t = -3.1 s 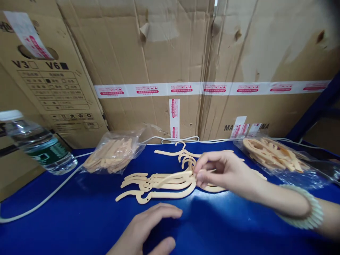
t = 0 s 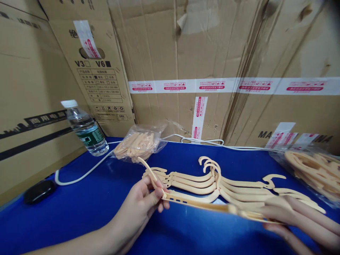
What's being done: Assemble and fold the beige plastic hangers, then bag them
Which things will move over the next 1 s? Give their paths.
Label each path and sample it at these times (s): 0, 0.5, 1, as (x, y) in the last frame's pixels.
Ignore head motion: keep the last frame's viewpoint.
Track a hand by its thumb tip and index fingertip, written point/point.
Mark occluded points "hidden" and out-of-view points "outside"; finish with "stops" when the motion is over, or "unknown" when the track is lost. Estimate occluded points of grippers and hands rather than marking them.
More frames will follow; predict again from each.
small curved beige hanger end piece: (152, 174) (149, 187) (147, 198)
beige plastic folding hanger: (231, 208) (226, 206) (223, 205)
left hand: (172, 187)/(162, 189) (185, 222)/(185, 225) unknown

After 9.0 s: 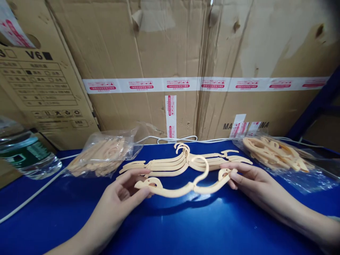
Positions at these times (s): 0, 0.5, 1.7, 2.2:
small curved beige hanger end piece: (151, 182) (167, 200) (178, 181) (182, 181)
beige plastic folding hanger: (192, 186) (188, 224) (191, 208) (191, 208)
left hand: (150, 185)/(151, 175) (163, 202)/(163, 186) (169, 245)/(178, 192) outside/(172, 194)
right hand: (228, 173)/(218, 168) (224, 232)/(205, 206) outside/(206, 195) (232, 252)/(205, 203)

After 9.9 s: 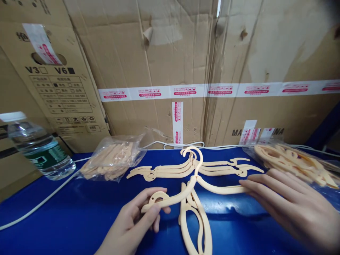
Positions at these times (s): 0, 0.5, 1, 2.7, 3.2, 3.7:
beige plastic folding hanger: (195, 178) (192, 174) (200, 197) (207, 231) (210, 236) (228, 220)
left hand: (164, 199)/(169, 193) (163, 199)/(167, 194) (166, 203)/(165, 203) unknown
right hand: (260, 201)/(239, 184) (256, 197)/(239, 176) (243, 187)/(234, 177) (222, 236)/(195, 211) unknown

